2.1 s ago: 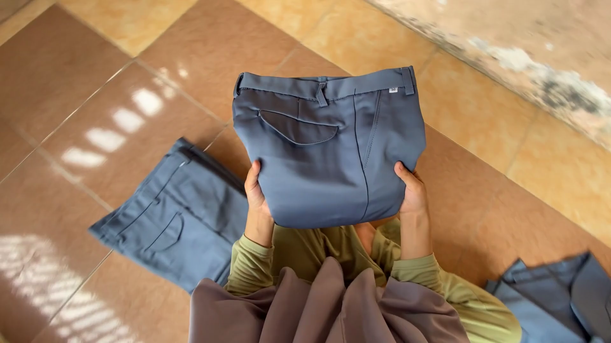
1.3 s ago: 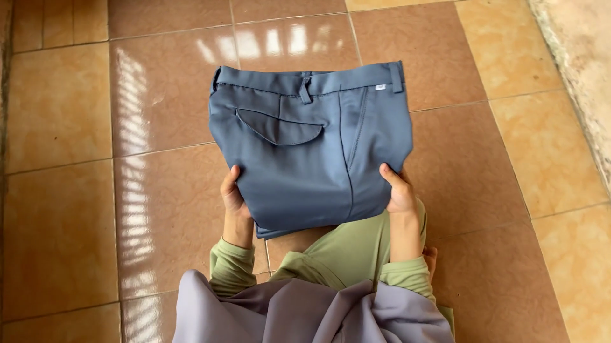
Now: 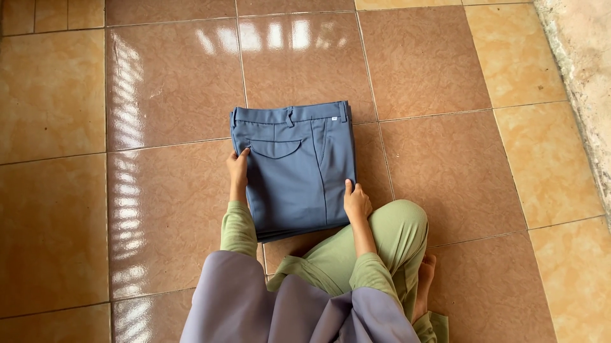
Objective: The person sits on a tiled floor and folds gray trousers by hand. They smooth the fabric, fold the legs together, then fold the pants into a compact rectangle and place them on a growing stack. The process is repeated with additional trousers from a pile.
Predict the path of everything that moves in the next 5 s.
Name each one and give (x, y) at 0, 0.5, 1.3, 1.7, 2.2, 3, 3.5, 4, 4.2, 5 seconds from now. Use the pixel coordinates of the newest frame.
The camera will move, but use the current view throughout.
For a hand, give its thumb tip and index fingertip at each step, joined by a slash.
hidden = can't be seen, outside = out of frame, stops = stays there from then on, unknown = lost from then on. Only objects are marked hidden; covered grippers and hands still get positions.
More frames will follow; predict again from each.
left hand: (248, 147)/(246, 147) (255, 173)/(244, 170) (268, 178)/(249, 164) (296, 184)/(276, 165) (296, 184)/(276, 165) (296, 184)/(276, 165) (308, 176)/(291, 155) (397, 179)/(387, 145) (462, 202)/(459, 165) outside
right hand: (347, 180)/(354, 188) (334, 182)/(341, 164) (340, 173)/(349, 160) (297, 185)/(307, 160) (298, 184)/(310, 160) (297, 185)/(308, 160) (311, 179)/(321, 156) (424, 187)/(450, 165) (488, 223)/(525, 209) outside

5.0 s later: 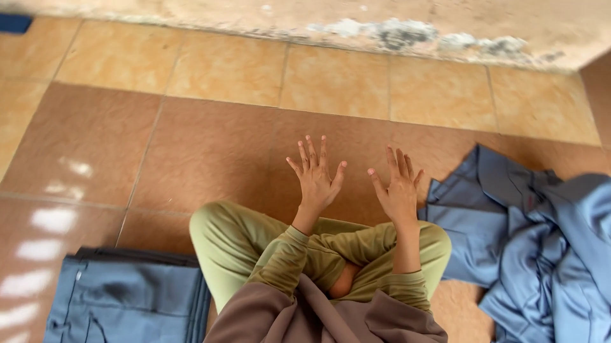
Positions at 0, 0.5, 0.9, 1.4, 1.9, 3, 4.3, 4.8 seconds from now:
gray trousers with red label: hidden outside outside outside (586, 339) (508, 275) (314, 127) (301, 156)
left hand: (345, 164)/(324, 138) (468, 203)/(456, 171) (502, 279)/(507, 249) (492, 272)/(486, 246) (495, 269)/(489, 255) (500, 280)/(475, 238) (297, 154)/(280, 152) (321, 212)/(316, 179)
right hand: (368, 172)/(388, 147) (486, 210)/(516, 200) (517, 267)/(544, 269) (523, 270)/(550, 272) (533, 284)/(545, 288) (486, 283)/(480, 297) (339, 163)/(351, 139) (357, 184)/(355, 179)

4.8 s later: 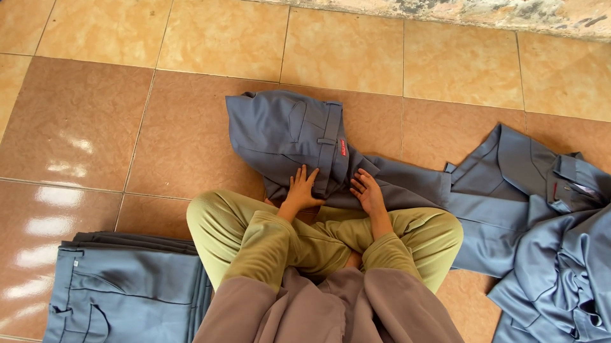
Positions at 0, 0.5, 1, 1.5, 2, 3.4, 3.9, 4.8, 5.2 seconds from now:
gray trousers with red label: (301, 145) (303, 145) (310, 154) (310, 157) (324, 152) (328, 146) (331, 136) (325, 142) (351, 136)
left hand: (323, 204)/(318, 168) (317, 178)/(317, 175) (293, 160)/(292, 162) (283, 160)/(285, 166) (266, 138)/(267, 152) (317, 105)/(325, 102) (320, 115)/(327, 115) (295, 111)/(300, 114) (246, 110)/(245, 110)
right hand: (361, 175)/(359, 169) (334, 188)/(344, 181) (365, 184)/(362, 180) (352, 179)/(354, 177) (392, 141)/(399, 133) (323, 183)/(318, 177) (307, 168)/(308, 162) (309, 173)/(312, 171) (455, 98)/(459, 90)

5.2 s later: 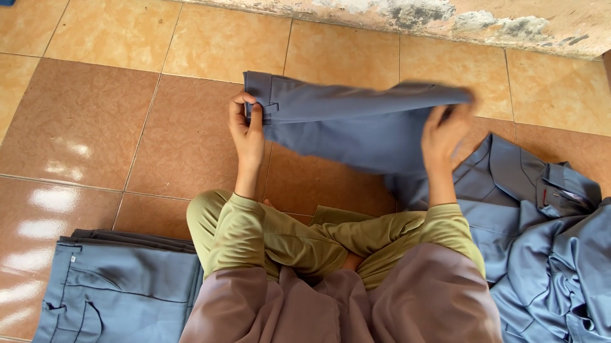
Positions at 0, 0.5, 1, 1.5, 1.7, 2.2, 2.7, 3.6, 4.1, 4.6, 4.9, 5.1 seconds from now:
gray trousers with red label: (353, 124) (360, 154) (357, 155) (333, 150) (321, 152) (311, 160) (312, 152) (322, 159) (331, 84) (322, 135) stops
left hand: (252, 106)/(252, 105) (265, 159)/(255, 151) (319, 171)/(322, 161) (296, 134)/(304, 119) (286, 122)/(297, 107) (264, 110)/(271, 95) (256, 109)/(262, 96) (235, 118)/(226, 111) (261, 76)/(237, 47) (261, 160)/(248, 148) (308, 176)/(309, 158) (299, 167)/(299, 152)
right hand: (449, 99)/(453, 92) (369, 188)/(370, 188) (357, 175)/(361, 175) (364, 177)/(365, 177) (369, 178)/(363, 174) (380, 197)/(383, 202) (401, 178)/(402, 178) (430, 179)/(424, 172) (531, 124)/(535, 112) (396, 181)/(396, 178) (395, 181)/(397, 175) (391, 185)/(398, 176)

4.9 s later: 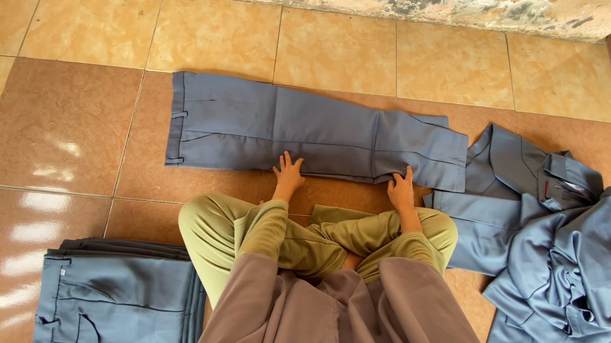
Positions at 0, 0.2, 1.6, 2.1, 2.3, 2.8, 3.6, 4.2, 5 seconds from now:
gray trousers with red label: (315, 131) (314, 132) (246, 132) (241, 132) (242, 132) (240, 133) (242, 136) (263, 134) (264, 134)
left hand: (301, 178)/(302, 160) (292, 169)/(292, 154) (287, 172)/(262, 148) (283, 172)/(256, 149) (282, 174)/(264, 149) (281, 174)/(273, 151) (286, 178)/(284, 174) stops
right hand: (391, 181)/(393, 175) (387, 186)/(394, 176) (332, 164)/(333, 152) (380, 175)/(383, 170) (370, 174)/(375, 167) (388, 174)/(388, 175) (396, 169)/(400, 171) (406, 176)/(400, 181) (412, 176)/(407, 178)

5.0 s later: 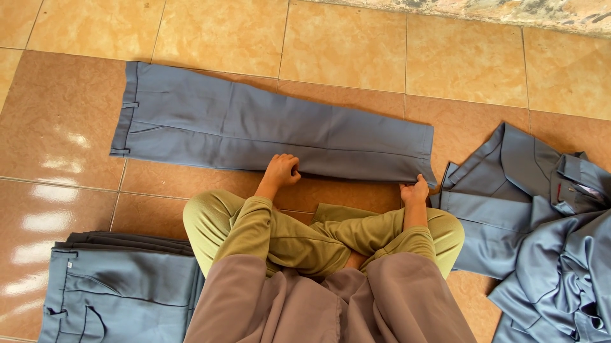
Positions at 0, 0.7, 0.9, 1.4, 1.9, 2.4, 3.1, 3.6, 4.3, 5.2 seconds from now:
gray trousers with red label: (272, 129) (280, 131) (288, 134) (263, 132) (259, 133) (238, 128) (238, 128) (255, 125) (309, 140) (345, 143)
left hand: (297, 173)/(294, 170) (292, 173)/(291, 170) (300, 179)/(300, 175) (324, 170)/(318, 170) (332, 163)/(329, 155) (244, 150)/(242, 143) (258, 156)/(236, 149) (276, 158)/(258, 142) (281, 158)/(268, 146) (310, 161)/(301, 146)
right hand: (422, 173)/(416, 175) (436, 185)/(432, 195) (435, 174)/(445, 174) (356, 180)/(357, 173) (354, 178)/(361, 166) (351, 183)/(357, 174) (326, 179)/(335, 174) (352, 170)/(355, 160) (406, 167)/(412, 168) (428, 148)/(439, 142)

